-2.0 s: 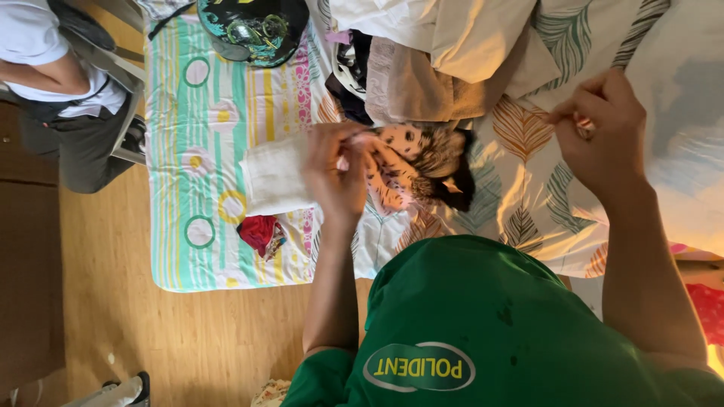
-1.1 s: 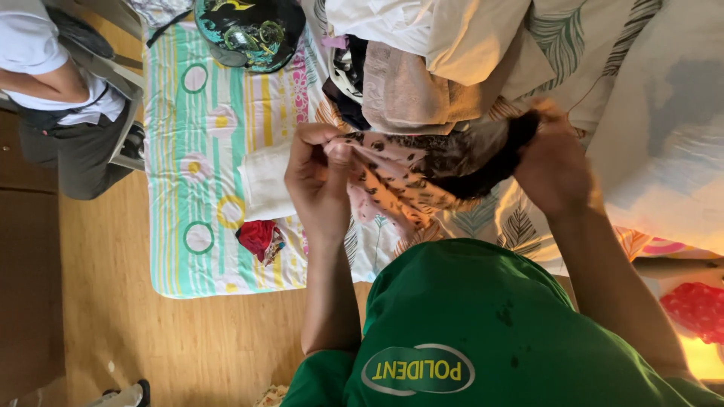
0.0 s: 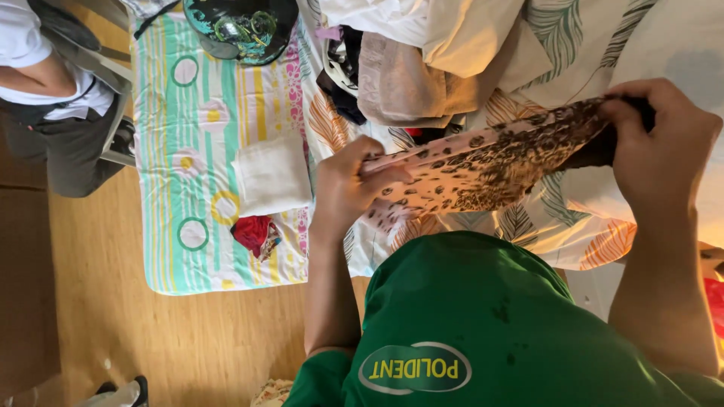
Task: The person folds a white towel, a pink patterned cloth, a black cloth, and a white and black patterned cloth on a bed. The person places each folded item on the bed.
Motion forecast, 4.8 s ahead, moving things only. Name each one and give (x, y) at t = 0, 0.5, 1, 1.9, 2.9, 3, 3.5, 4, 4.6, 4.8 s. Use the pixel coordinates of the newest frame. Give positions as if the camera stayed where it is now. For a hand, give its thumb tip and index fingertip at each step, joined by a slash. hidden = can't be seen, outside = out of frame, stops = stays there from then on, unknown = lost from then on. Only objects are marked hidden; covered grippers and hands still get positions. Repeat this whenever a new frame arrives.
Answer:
pink patterned blouse with black hem: (492, 166) (519, 139) (506, 150) (451, 120) (402, 164) (401, 162) (408, 167) (404, 161) (418, 161) (417, 161)
left hand: (401, 167)/(377, 155) (387, 160)/(389, 152) (358, 145)/(356, 140) (302, 158)/(298, 151) (359, 192)/(356, 184) (357, 192)/(350, 183) (349, 219)/(344, 219) (320, 216)/(313, 214) (341, 220)/(340, 224) (323, 214)/(320, 215)

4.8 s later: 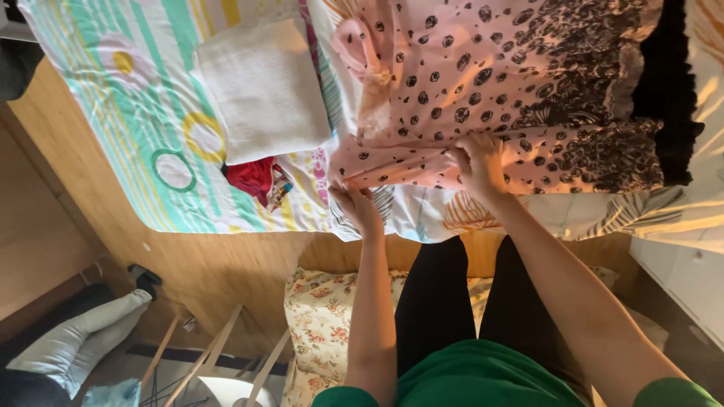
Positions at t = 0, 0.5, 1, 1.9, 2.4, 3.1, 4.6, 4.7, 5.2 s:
pink patterned blouse with black hem: (503, 93) (491, 98) (486, 104) (502, 127) (514, 111) (509, 112) (505, 135) stops
left hand: (345, 181)/(340, 176) (448, 175)/(441, 150) (464, 167)/(450, 150) (440, 200)/(423, 199) (516, 140)/(495, 114) (476, 41)/(469, 12) (458, 87)/(437, 63) (464, 88)/(448, 61) (513, 58)/(500, 57)
right hand: (449, 152)/(453, 150) (466, 166)/(479, 133) (589, 156)/(628, 124) (658, 173)/(715, 150) (618, 67)/(678, 4) (653, 26)/outside (572, 93)/(590, 57) (594, 89)/(613, 53) (643, 89)/(682, 70)

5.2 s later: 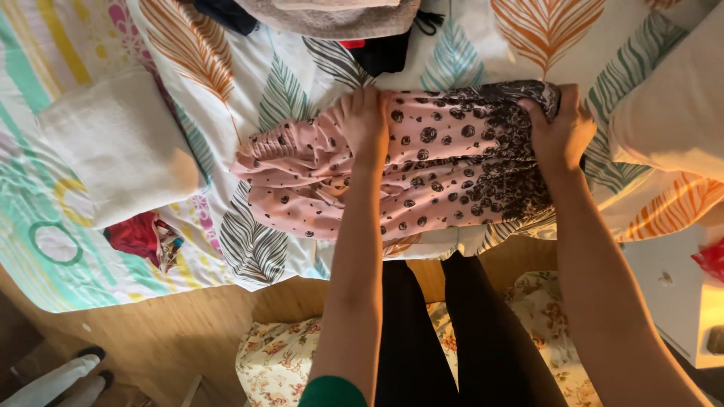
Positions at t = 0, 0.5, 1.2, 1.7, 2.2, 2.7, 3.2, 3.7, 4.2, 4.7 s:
pink patterned blouse with black hem: (409, 162) (402, 166) (422, 153) (434, 157) (378, 143) (372, 145) (371, 158) (440, 117) (438, 129) (437, 120)
left hand: (395, 93)/(383, 93) (539, 223)/(542, 179) (567, 196)/(553, 185) (456, 227)/(452, 212) (316, 184)/(290, 178) (403, 137)/(377, 107) (454, 109)/(443, 99) (318, 118)/(314, 120) (399, 202)/(385, 197) (390, 95)/(353, 86)
right hand: (524, 107)/(554, 86) (523, 119)/(550, 103) (572, 113)/(592, 99) (523, 115)/(545, 65) (336, 160)/(334, 128) (418, 175)/(457, 150) (428, 205)/(432, 202) (557, 168)/(547, 151) (498, 211)/(479, 207) (490, 72)/(492, 50)

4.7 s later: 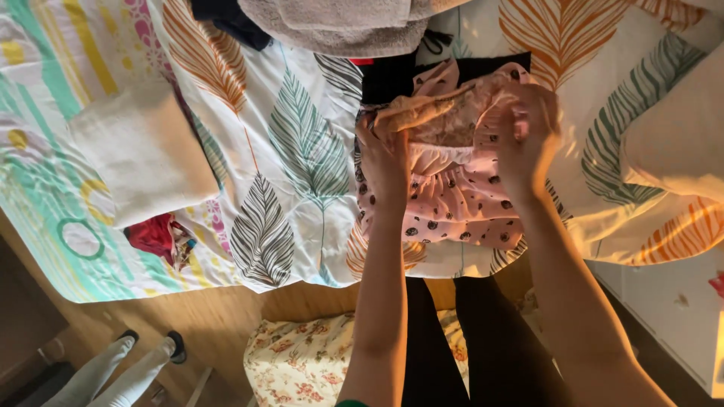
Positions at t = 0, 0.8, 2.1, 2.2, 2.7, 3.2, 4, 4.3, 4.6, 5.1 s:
pink patterned blouse with black hem: (450, 156) (460, 158) (462, 154) (460, 152) (449, 158) (439, 156) (438, 158) (448, 155) (444, 152) (493, 136)
left hand: (404, 130)/(368, 119) (434, 133)/(432, 122) (382, 196)/(375, 192) (386, 201)/(378, 202) (381, 213)/(369, 207) (376, 231)/(359, 225) (420, 130)/(397, 97) (384, 129)/(361, 109) (392, 176)/(373, 169) (367, 187)/(366, 177)
right hand: (505, 112)/(507, 91) (450, 149)/(461, 125) (525, 198)/(537, 193) (517, 204)/(528, 205) (515, 226)/(523, 226) (505, 230)/(512, 231) (454, 135)/(468, 95) (496, 129)/(502, 106) (497, 179)/(515, 170) (558, 194)/(592, 159)

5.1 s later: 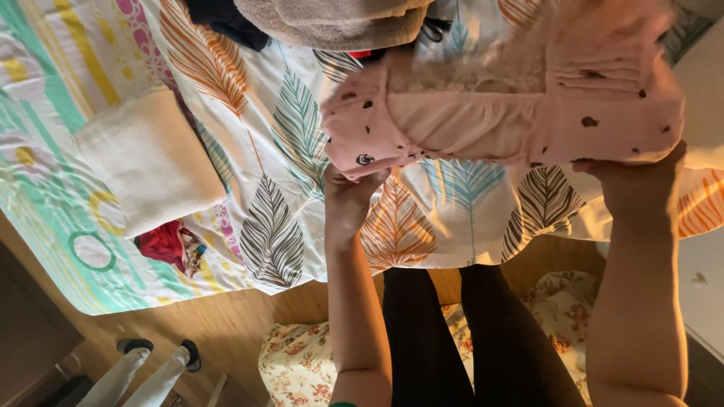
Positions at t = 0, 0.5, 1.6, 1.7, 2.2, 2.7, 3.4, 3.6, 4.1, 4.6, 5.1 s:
pink patterned blouse with black hem: (503, 107) (451, 121) (424, 170) (411, 188) (390, 216) (284, 218) (278, 228) (279, 226) (242, 240) stops
black shorts with red stripe: (379, 54) (379, 54) (379, 54) (379, 54) (379, 54) (379, 54) (379, 54) (379, 54) (379, 54) (379, 54) (414, 73)
left hand: (380, 168)/(378, 158) (392, 170)/(367, 161) (351, 176)/(335, 156) (337, 187)/(330, 171) (324, 228)/(296, 195) (220, 258)/(203, 243) (278, 248)/(258, 228) (277, 246)/(254, 227) (367, 236)/(353, 211) (415, 136)/(391, 108) (419, 114)/(410, 98)
right hand: (573, 162)/(606, 122) (531, 173)/(560, 156) (466, 210)/(477, 202) (456, 232)/(467, 216) (433, 253)/(449, 232) (321, 243)/(329, 219) (270, 239)/(270, 213) (279, 239)/(278, 213) (371, 230)/(362, 206) (422, 134)/(424, 100) (436, 103)/(447, 112)

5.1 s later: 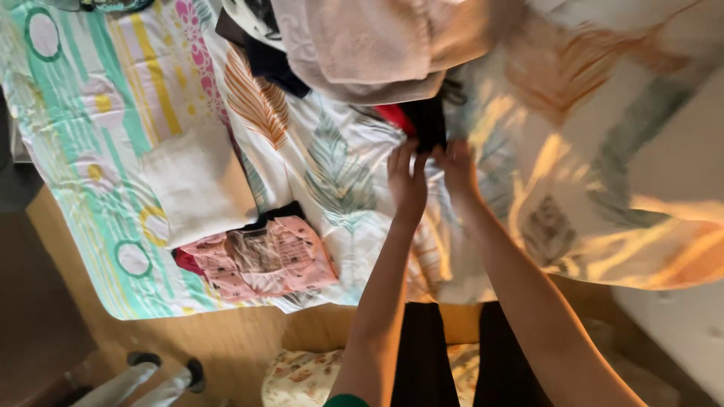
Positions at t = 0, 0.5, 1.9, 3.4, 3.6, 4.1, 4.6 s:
black shorts with red stripe: (421, 122) (469, 184) (417, 395) outside outside outside outside
left hand: (423, 153)/(416, 141) (525, 310)/(541, 288) outside unknown
right hand: (437, 146)/(446, 153) (533, 294)/(548, 276) outside unknown

